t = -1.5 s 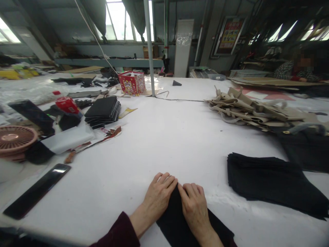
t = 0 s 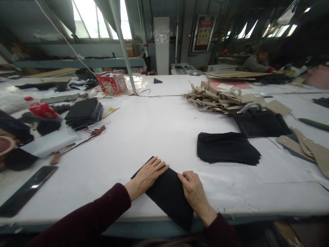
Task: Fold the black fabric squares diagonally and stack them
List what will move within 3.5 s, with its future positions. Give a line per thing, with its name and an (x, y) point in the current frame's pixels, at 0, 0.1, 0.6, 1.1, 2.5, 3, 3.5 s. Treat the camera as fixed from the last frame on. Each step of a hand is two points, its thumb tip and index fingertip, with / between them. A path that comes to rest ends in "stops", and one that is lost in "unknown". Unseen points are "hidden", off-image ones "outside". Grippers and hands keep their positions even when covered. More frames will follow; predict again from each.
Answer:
black fabric piece: (167, 191) (166, 191) (168, 191) (169, 192) (168, 181) (193, 180) (223, 179)
left hand: (159, 172)/(170, 167) (160, 172)/(171, 167) (166, 176)/(176, 171) (171, 181)/(182, 175) (159, 164)/(162, 159) unknown
right hand: (183, 179)/(177, 175) (184, 180)/(178, 176) (189, 183)/(183, 179) (192, 187)/(187, 182) (187, 186)/(185, 180) (182, 177)/(185, 180) (236, 173)/(230, 175)

